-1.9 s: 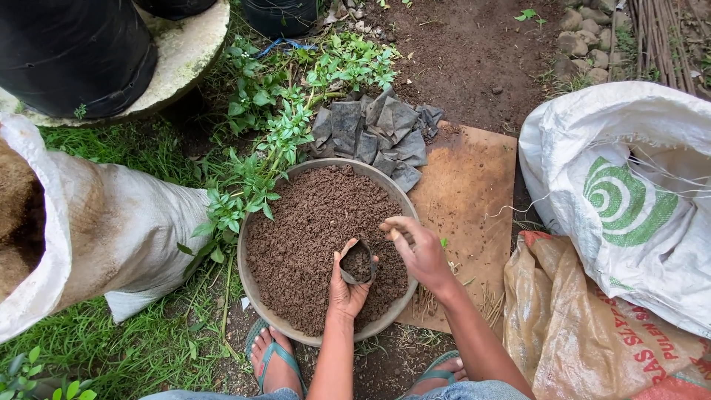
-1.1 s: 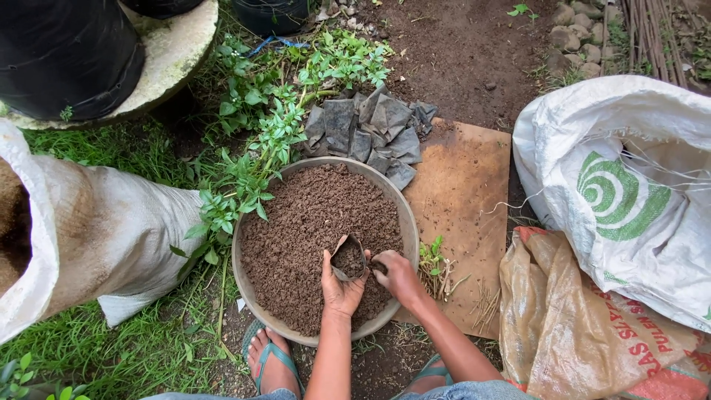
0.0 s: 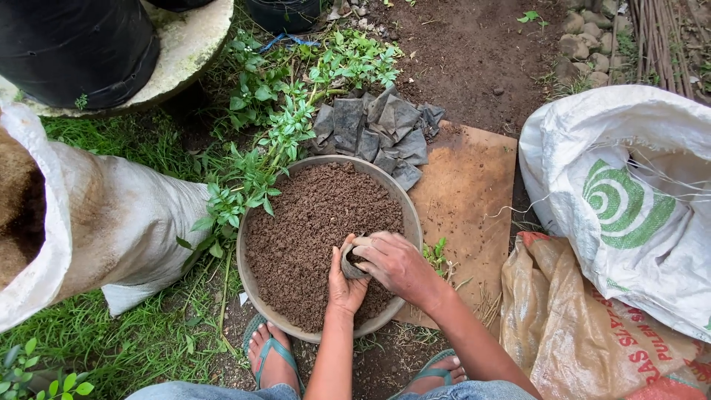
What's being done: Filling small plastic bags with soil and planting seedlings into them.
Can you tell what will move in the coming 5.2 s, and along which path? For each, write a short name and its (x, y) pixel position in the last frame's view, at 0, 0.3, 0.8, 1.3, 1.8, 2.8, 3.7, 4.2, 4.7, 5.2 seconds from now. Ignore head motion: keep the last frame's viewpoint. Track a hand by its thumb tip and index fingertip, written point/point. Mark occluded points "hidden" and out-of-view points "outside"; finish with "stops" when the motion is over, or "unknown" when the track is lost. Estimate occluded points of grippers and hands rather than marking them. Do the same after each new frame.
left hand: (335, 247)/(351, 235) (333, 247)/(351, 236) (334, 248)/(350, 236) (338, 248)/(349, 234) (344, 258)/(358, 254) (334, 248)/(353, 245) (340, 247)/(355, 246) (339, 246)/(355, 245) (337, 245)/(357, 245) (331, 243)/(357, 242)
right hand: (359, 264)/(354, 252) (353, 292)/(350, 260) (353, 284)/(352, 245) (353, 285)/(349, 237) (356, 293)/(362, 242) (369, 244)/(366, 233) (367, 267)/(358, 253) (359, 267)/(354, 258) (372, 265)/(351, 245) (370, 263)/(350, 245)

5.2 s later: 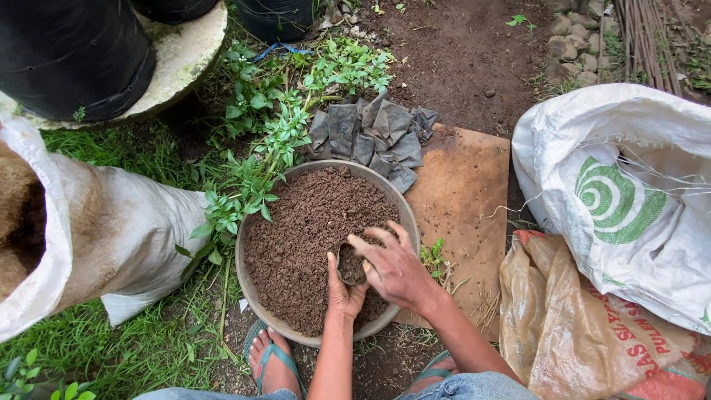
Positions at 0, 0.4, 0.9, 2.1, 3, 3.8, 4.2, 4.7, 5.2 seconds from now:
right hand: (366, 264)/(346, 248) (399, 232)/(391, 214) (370, 266)/(365, 253) (364, 261)/(362, 264) (376, 263)/(350, 252) (395, 238)/(376, 225) (374, 256)/(372, 231) (379, 257)/(380, 247) (368, 265)/(359, 260)

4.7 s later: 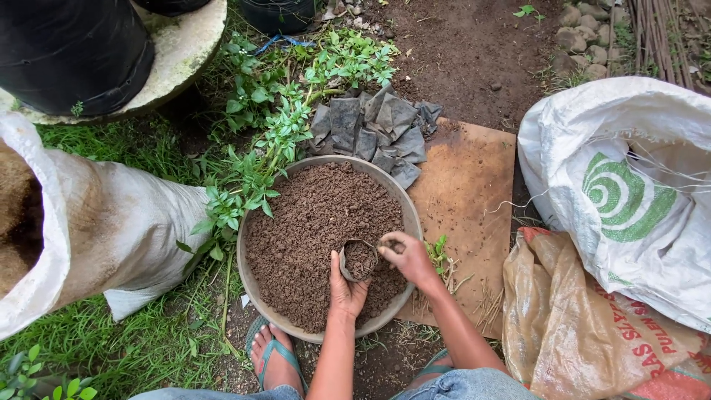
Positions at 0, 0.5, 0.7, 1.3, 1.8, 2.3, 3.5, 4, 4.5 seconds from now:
right hand: (381, 254)/(383, 244) (369, 263)/(361, 258) (362, 261)/(365, 265) (356, 263)/(351, 257) (385, 250)/(380, 232) (384, 266)/(379, 258) (388, 255)/(384, 234) (362, 264)/(354, 254) (354, 261)/(351, 256)

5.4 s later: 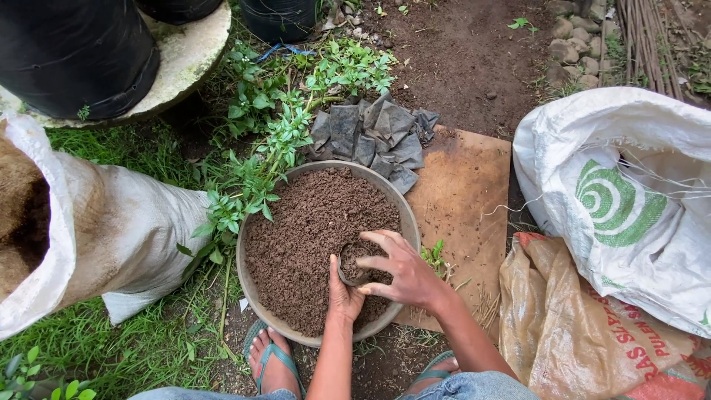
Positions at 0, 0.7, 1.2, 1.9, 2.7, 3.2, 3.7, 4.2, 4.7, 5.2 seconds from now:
small dark plastic seedling bag with soil: (358, 263) (368, 265) (373, 261) (362, 261) (367, 267) (344, 264) (357, 265) stops
left hand: (329, 250)/(353, 251) (341, 254)/(364, 245) (341, 252)/(360, 236) (335, 250)/(369, 254) (334, 254)/(358, 246) (321, 263)/(345, 257) (334, 262)/(351, 262) (337, 252)/(353, 249) stops
right hand: (359, 289)/(353, 260) (353, 288)/(373, 243) (357, 291)/(381, 234) (356, 294)/(369, 239) (350, 291)/(369, 233) (390, 231)/(392, 217) (378, 244)/(377, 229) (379, 254)/(378, 245) (365, 278)/(357, 264) (363, 272)/(362, 270)

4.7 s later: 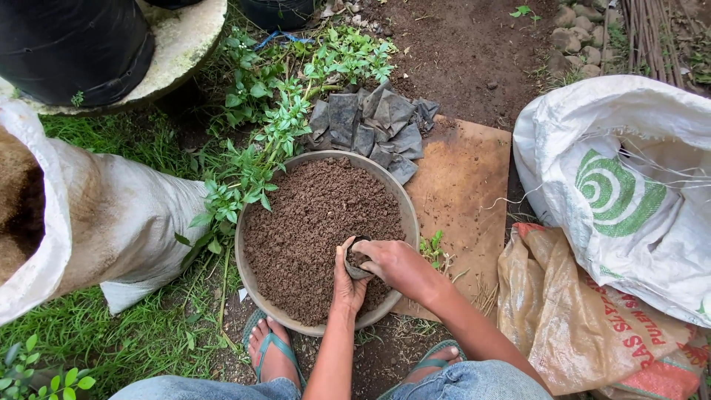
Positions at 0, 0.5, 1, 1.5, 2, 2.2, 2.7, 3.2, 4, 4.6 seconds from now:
right hand: (365, 268)/(357, 254) (363, 262)/(362, 260) (393, 226)/(386, 217) (376, 275)/(372, 256) (378, 251)/(373, 234) (369, 263)/(357, 257) (365, 252)/(360, 249) (364, 267)/(364, 268) (362, 247)/(364, 238) (355, 262)/(355, 230)

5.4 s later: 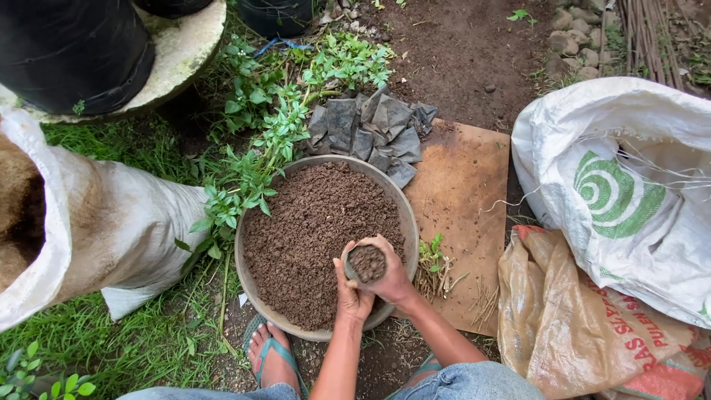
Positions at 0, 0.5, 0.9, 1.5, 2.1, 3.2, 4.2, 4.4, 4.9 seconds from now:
left hand: (335, 259)/(352, 244) (331, 259)/(350, 259) (331, 251)/(351, 253) (331, 251)/(350, 251) (337, 248)/(358, 247) (334, 250)/(363, 252) (346, 260)/(354, 251) (347, 255)/(357, 245) (346, 253)/(360, 246)
right hand: (349, 286)/(363, 246) (373, 267)/(372, 248) (378, 279)/(375, 266) (377, 255)/(375, 238) (365, 256)/(362, 255) (362, 287)/(351, 252) (361, 277)/(366, 256) (361, 277)/(368, 256) (364, 291)/(368, 258)

